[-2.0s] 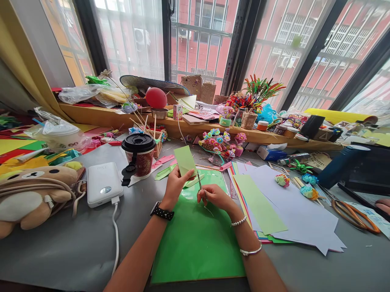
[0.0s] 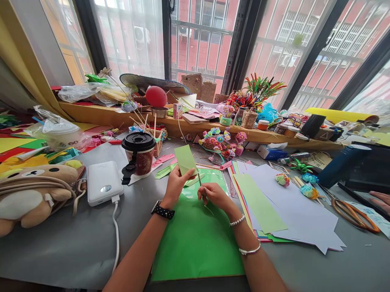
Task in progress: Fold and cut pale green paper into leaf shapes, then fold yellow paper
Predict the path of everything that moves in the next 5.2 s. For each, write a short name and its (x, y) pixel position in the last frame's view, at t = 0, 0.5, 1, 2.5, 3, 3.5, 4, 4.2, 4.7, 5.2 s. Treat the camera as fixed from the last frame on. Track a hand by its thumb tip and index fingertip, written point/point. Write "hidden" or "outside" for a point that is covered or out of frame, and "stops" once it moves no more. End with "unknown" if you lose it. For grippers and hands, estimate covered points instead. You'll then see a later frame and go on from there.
left hand: (195, 169)/(191, 165) (195, 170)/(192, 166) (197, 170)/(193, 167) (199, 172)/(195, 168) (200, 172)/(196, 169) (200, 173)/(197, 169) (201, 174)/(197, 169) (202, 174)/(198, 169) (200, 173)/(197, 168) (195, 169)/(195, 169)

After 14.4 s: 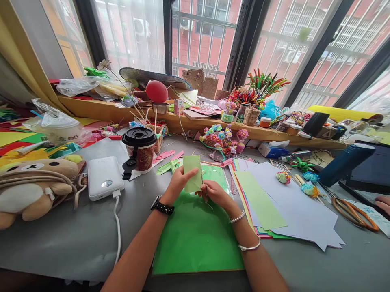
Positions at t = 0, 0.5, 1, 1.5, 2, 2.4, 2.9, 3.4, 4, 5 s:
folded pale green paper: (193, 173) (193, 174) (193, 174) (193, 174) (194, 174) (195, 175) (196, 176) (195, 184) (193, 189) (190, 184)
small scissors: (203, 187) (203, 186) (204, 186) (204, 185) (204, 186) (205, 183) (217, 171) (216, 172) (220, 169) (202, 185)
left hand: (199, 170)/(197, 172) (200, 170)/(197, 172) (200, 171)/(197, 174) (200, 171)/(197, 173) (200, 171)/(198, 173) (201, 172)/(199, 174) (204, 173)/(202, 175) (204, 172)/(200, 176) (206, 177)/(199, 182) (199, 168)/(193, 175)
right hand: (201, 183)/(199, 194) (202, 184)/(199, 194) (203, 185)/(201, 196) (202, 183)/(200, 195) (202, 183)/(201, 194) (202, 182)/(204, 194) (208, 173)/(207, 177) (204, 180)/(205, 181) (208, 174)/(208, 176) (199, 185)/(204, 197)

